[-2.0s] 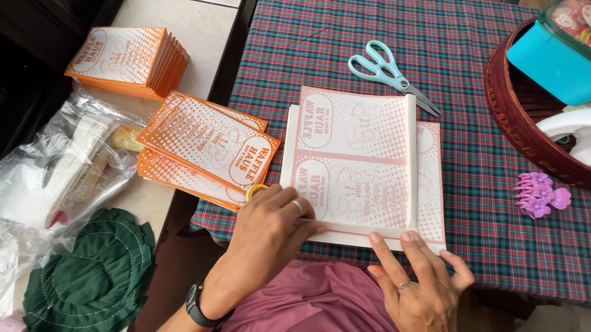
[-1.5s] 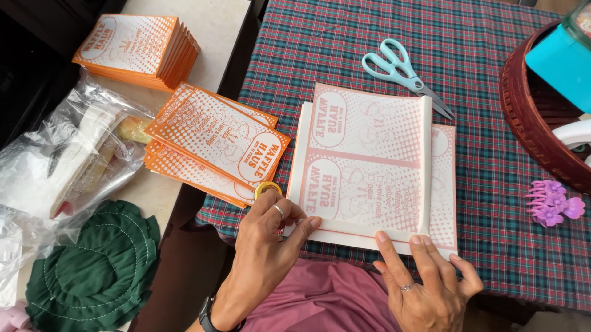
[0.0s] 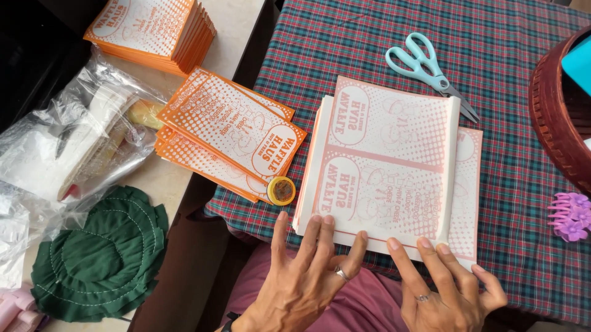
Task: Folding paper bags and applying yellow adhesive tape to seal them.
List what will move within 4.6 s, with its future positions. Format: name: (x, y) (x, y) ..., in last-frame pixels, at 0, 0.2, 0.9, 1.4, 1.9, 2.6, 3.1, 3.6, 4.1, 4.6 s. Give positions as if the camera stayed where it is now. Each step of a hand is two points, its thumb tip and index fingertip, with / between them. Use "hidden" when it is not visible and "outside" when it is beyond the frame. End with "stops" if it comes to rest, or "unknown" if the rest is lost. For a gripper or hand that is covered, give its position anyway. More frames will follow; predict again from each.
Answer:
orange and white Waffle Haus paper bag: (388, 160) (389, 163) (389, 161) (388, 165) (386, 164) (387, 166) (386, 166) (390, 161) (390, 162) (385, 177)
small yellow tape roll: (282, 191) (282, 191) (340, 210) hidden hidden hidden (408, 259) (435, 252) (454, 264) (515, 257)
left hand: (346, 258)/(364, 235) (350, 258)/(361, 235) (338, 238)/(351, 222) (298, 233)/(301, 218) (384, 277)/(399, 266) (401, 267)/(401, 242) (411, 277)/(432, 250) (385, 262)/(382, 236) (386, 263)/(381, 240) (423, 288)/(431, 274)
right hand: (412, 267)/(394, 245) (410, 268)/(393, 244) (413, 262)/(393, 242) (416, 266)/(395, 248) (451, 278)/(441, 252) (456, 284)/(439, 256) (431, 282)/(443, 248) (419, 262)/(432, 257) (440, 262)/(451, 257) (501, 257)/(514, 247)

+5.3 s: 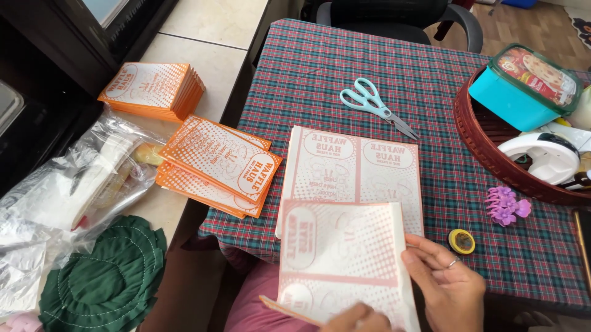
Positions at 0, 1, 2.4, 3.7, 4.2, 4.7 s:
orange and white Waffle Haus paper bag: (344, 267) (351, 276) (349, 266) (390, 201) (350, 183) (350, 182)
right hand: (406, 256)/(406, 239) (396, 290)/(386, 266) (392, 288)/(390, 284) (464, 236)/(473, 238) (378, 238)/(371, 233) (377, 238)/(371, 234)

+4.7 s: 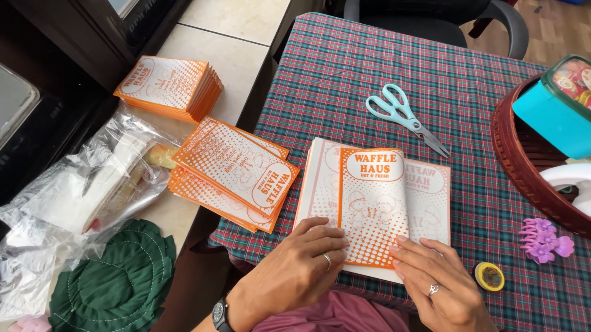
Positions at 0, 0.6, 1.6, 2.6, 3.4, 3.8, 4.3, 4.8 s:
small yellow tape roll: (489, 277) (489, 277) (431, 263) (395, 240) (377, 242) (449, 257) (399, 232) (381, 246)
left hand: (348, 266)/(347, 258) (347, 248)/(349, 251) (349, 253)/(350, 252) (368, 265)/(388, 257) (341, 249)/(363, 215) (344, 249)/(369, 225) (355, 259)/(377, 264) (342, 245)/(360, 231)
right hand: (399, 271)/(392, 266) (427, 265)/(425, 253) (420, 265)/(423, 262) (386, 252)/(393, 236) (365, 252)/(371, 244) (428, 263)/(439, 249) (388, 241)/(395, 228) (371, 247)/(382, 240)

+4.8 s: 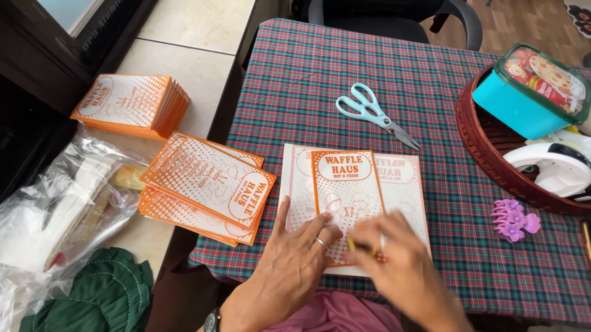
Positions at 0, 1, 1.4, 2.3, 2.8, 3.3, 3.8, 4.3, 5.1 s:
orange and white Waffle Haus paper bag: (348, 207) (245, 183) (212, 180) stops
small yellow tape roll: (357, 245) (479, 251) stops
left hand: (320, 249)/(337, 232) (173, 197)/(177, 180) (157, 170)/(143, 167) (319, 262)/(312, 254) (320, 261)/(312, 255) (321, 265)/(313, 253) (322, 268)/(311, 252) (294, 271)/(281, 241) (316, 266)/(292, 251)
right hand: (349, 247)/(359, 239) (461, 245)/(489, 232) (460, 248)/(480, 237) (398, 269)/(398, 260) (397, 268)/(398, 259) (399, 269)/(400, 259) (397, 272)/(404, 259) (410, 270)/(428, 251) (411, 271)/(423, 254)

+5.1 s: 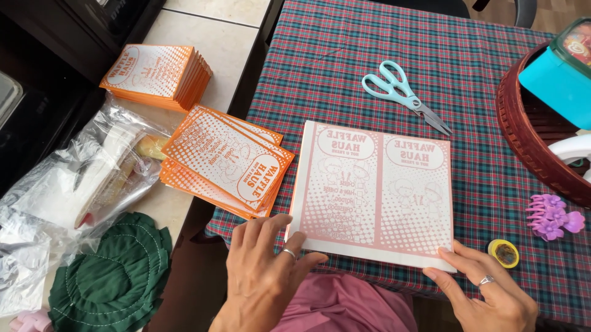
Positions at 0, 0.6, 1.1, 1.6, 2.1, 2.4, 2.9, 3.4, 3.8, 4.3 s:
left hand: (328, 253)/(303, 236) (360, 251)/(358, 246) (366, 251)/(357, 248) (367, 250)/(353, 248) (367, 250)/(353, 247) (368, 250)/(353, 249) (365, 253)/(351, 250) (361, 253)/(350, 250) (363, 251)/(349, 250) (362, 246)/(350, 248)
right hand: (428, 267)/(443, 251) (428, 267)/(441, 249) (425, 260)/(436, 250) (384, 257)/(389, 248) (387, 255)/(388, 244) (388, 252)/(388, 244) (383, 259)/(386, 250) (383, 259)/(386, 250) (386, 256)/(386, 247) (385, 253)/(385, 246)

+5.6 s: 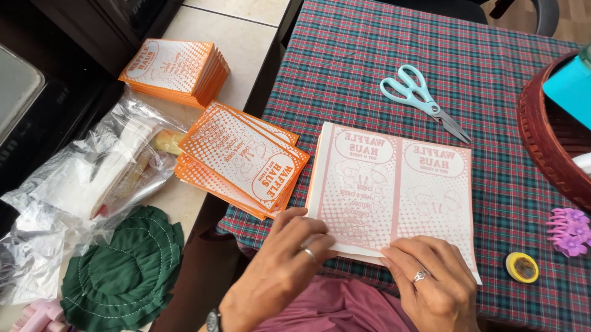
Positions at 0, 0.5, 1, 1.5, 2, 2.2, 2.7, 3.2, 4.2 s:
left hand: (334, 251)/(334, 242) (315, 245)/(312, 228) (318, 243)/(312, 233) (315, 242)/(310, 231) (317, 242)/(309, 235) (316, 239)/(311, 236) (321, 248)/(310, 240) (316, 238)/(312, 235) (318, 230)/(312, 232)

